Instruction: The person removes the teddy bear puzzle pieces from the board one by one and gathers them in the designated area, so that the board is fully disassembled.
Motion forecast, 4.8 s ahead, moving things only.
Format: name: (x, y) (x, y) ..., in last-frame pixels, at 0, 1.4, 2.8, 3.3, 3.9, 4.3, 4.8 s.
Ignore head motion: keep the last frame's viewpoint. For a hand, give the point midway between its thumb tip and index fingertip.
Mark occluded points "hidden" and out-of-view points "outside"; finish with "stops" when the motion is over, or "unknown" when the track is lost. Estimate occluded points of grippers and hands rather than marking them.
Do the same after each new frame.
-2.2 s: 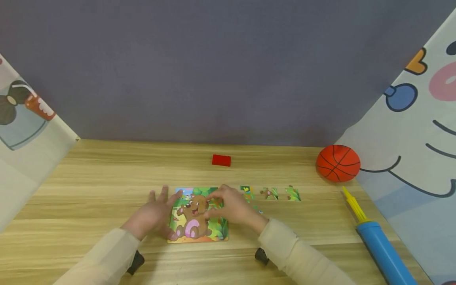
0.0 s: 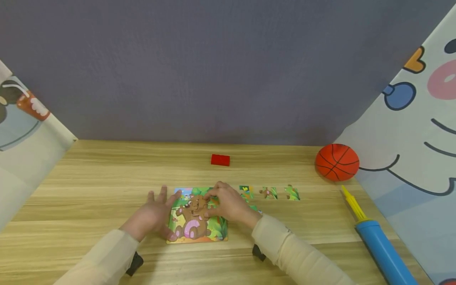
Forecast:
brown bear-face puzzle piece: (200, 206) (237, 200) (278, 212) stops
right hand: (205, 210) (238, 204) (283, 216) (282, 217) (278, 208) (262, 208) (236, 214)

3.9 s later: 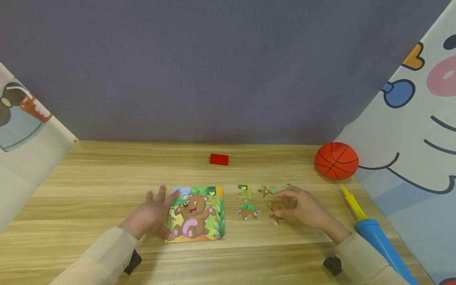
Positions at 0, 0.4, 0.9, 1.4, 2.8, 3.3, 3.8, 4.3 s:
pink bear-belly puzzle piece: (195, 229) (195, 229) (195, 229) (195, 229) (194, 229) (196, 225) (198, 222) (206, 218)
right hand: (276, 208) (259, 207) (233, 213) (211, 220) (200, 229) (200, 227) (202, 225) (211, 220)

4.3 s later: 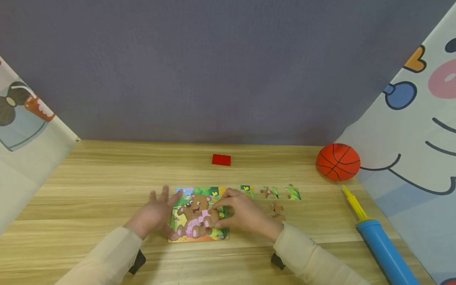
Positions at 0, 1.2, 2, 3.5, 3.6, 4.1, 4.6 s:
pink bear-belly puzzle piece: (209, 219) (254, 206) (295, 207) (300, 214) stops
right hand: (214, 220) (260, 207) (301, 209) (302, 207) (298, 205) (271, 203) (247, 201)

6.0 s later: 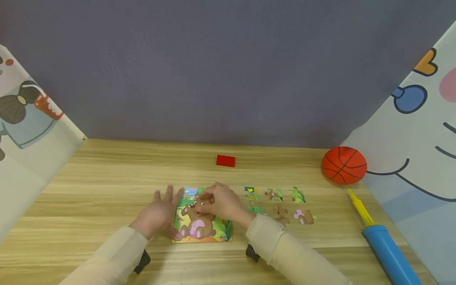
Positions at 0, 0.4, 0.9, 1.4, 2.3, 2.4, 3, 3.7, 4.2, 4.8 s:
blue sky corner puzzle piece: (190, 196) (190, 196) (189, 196) (191, 197) (198, 203) (200, 204) (219, 204) (244, 209) (255, 223) (258, 235)
right hand: (198, 207) (195, 208) (195, 203) (197, 204) (202, 207) (204, 207) (223, 206) (248, 212) (261, 226) (263, 238)

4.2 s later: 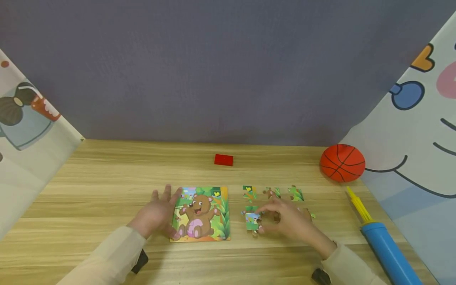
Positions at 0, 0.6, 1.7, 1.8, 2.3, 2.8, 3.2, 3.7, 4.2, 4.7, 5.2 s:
blue sky corner puzzle piece: (253, 222) (256, 234) stops
right hand: (259, 225) (261, 237) (246, 217) (242, 216) (221, 209) (201, 208) (193, 212) (191, 215) (191, 211) (190, 213) (191, 207)

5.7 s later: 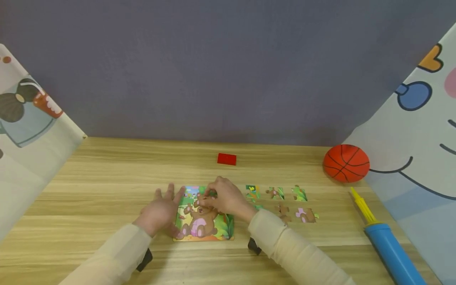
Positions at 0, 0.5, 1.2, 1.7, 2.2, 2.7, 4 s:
yellow bear-paw puzzle piece: (199, 203) (202, 203) (203, 205) (211, 205) (232, 208) (258, 210) (287, 233)
right hand: (204, 205) (206, 207) (207, 207) (215, 208) (236, 209) (264, 212) (292, 239)

